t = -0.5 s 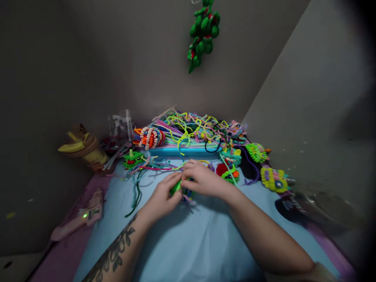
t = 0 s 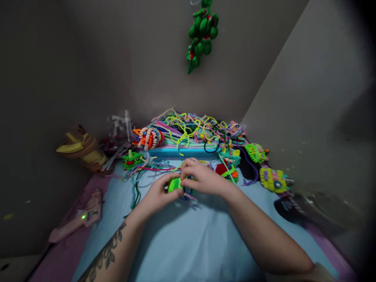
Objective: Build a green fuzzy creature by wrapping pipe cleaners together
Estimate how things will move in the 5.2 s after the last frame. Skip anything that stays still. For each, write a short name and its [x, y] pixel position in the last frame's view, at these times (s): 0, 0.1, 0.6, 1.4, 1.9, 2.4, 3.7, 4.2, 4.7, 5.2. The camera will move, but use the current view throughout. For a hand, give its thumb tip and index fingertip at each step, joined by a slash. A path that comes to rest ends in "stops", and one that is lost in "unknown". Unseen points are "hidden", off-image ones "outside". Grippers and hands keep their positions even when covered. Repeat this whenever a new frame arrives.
green pipe cleaner creature: [176, 186] [176, 184] [179, 191] [177, 185] [178, 184] [170, 176] [166, 173] [170, 178] [171, 178] [168, 175]
left hand: [182, 191]/[182, 176] [180, 187]/[180, 174] [182, 199]/[185, 184] [179, 192]/[182, 174] [177, 189]/[183, 174] [170, 181]/[170, 166] [169, 176]/[164, 163] [176, 184]/[172, 166] [176, 185]/[173, 166] [173, 181]/[169, 163]
right hand: [182, 182]/[181, 182] [185, 175]/[181, 176] [188, 168]/[185, 170] [183, 168]/[188, 166] [182, 171]/[188, 170] [183, 173]/[177, 174] [179, 171]/[174, 171] [177, 173]/[175, 171] [178, 175]/[173, 174] [181, 175]/[173, 173]

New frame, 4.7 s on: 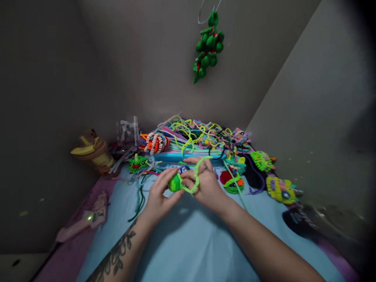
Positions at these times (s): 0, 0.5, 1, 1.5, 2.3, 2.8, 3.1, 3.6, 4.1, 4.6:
green pipe cleaner creature: [176, 183] [174, 179] [177, 181] [180, 182] [175, 178] [171, 175] [175, 180] [176, 181] [178, 183] [180, 189]
left hand: [181, 190]/[179, 170] [179, 185]/[175, 168] [184, 191]/[178, 170] [184, 193]/[177, 170] [173, 175]/[173, 171] [174, 178]/[169, 167] [177, 185]/[175, 171] [177, 185]/[176, 171] [182, 188]/[179, 174] [185, 197]/[185, 179]
right hand: [184, 180]/[179, 179] [187, 180]/[179, 178] [186, 176]/[186, 176] [186, 177]/[187, 181] [192, 167]/[188, 164] [184, 177]/[184, 178] [199, 164]/[194, 164] [205, 173]/[199, 175] [209, 161]/[205, 163] [202, 168]/[198, 171]

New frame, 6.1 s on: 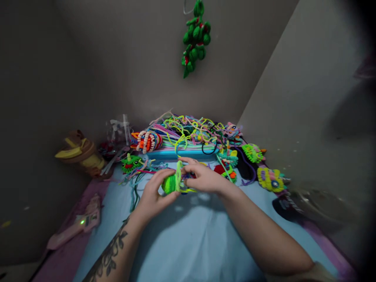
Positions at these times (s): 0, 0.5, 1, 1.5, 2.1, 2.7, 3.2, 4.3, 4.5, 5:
green pipe cleaner creature: [173, 183] [171, 183] [164, 175] [170, 184] [170, 185] [175, 188] [171, 186] [169, 183] stops
left hand: [177, 192]/[176, 174] [177, 191]/[175, 173] [168, 179]/[162, 167] [176, 188]/[174, 173] [176, 191]/[175, 174] [179, 193]/[179, 176] [176, 191]/[178, 176] [176, 188]/[170, 170] [176, 187]/[171, 172] [176, 188]/[174, 173]
right hand: [186, 183]/[180, 181] [177, 183]/[178, 176] [177, 195]/[181, 200] [176, 180]/[177, 178] [177, 180]/[175, 178] [180, 182]/[181, 181] [190, 170]/[190, 177] [179, 177]/[177, 180] [181, 176]/[178, 180] [181, 174]/[178, 177]

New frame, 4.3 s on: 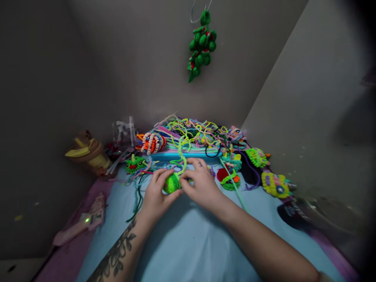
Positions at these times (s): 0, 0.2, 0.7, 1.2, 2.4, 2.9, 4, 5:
right hand: [183, 179]/[181, 181] [185, 178]/[182, 182] [185, 175]/[182, 179] [184, 170]/[183, 171] [184, 175]/[184, 172] [185, 178]/[180, 176] [183, 180]/[180, 181] [180, 178]/[178, 177]

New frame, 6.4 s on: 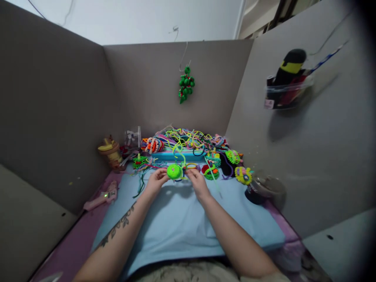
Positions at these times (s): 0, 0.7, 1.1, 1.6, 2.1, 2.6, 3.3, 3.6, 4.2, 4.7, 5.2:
green pipe cleaner creature: [175, 172] [180, 184] [175, 186] [175, 184] [163, 182] [161, 183] [176, 189] [173, 188] [177, 191] [173, 186] [173, 190]
left hand: [172, 177]/[169, 173] [173, 191]/[171, 184] [174, 191]/[169, 184] [176, 195]/[171, 180] [167, 186]/[159, 176] [162, 183]/[158, 176] [176, 193]/[175, 180] [175, 192]/[174, 180] [179, 197]/[179, 185] [175, 193]/[171, 182] [174, 192]/[176, 191]
right hand: [187, 171]/[186, 174] [184, 184]/[181, 184] [183, 187]/[179, 184] [177, 193]/[177, 189] [178, 190]/[176, 191] [180, 181]/[180, 178] [179, 192]/[178, 191] [181, 190]/[180, 189] [183, 186]/[183, 188] [181, 186]/[181, 178] [177, 191]/[177, 192]

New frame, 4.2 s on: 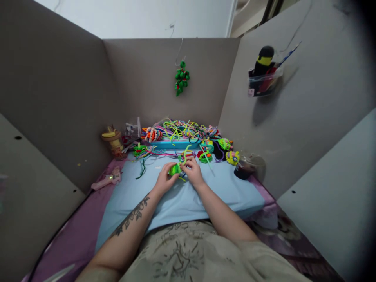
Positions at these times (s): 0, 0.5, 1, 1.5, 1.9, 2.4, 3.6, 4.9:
left hand: [178, 174]/[177, 164] [174, 172]/[170, 163] [174, 170]/[175, 170] [170, 168]/[170, 170] [171, 169]/[172, 169] [171, 168]/[171, 172] stops
right hand: [181, 165]/[181, 167] [179, 166]/[179, 160] [175, 171]/[176, 172] [177, 171]/[178, 173] [177, 171]/[177, 175] [176, 174]/[175, 173] [176, 173]/[176, 173] [179, 169]/[179, 169]

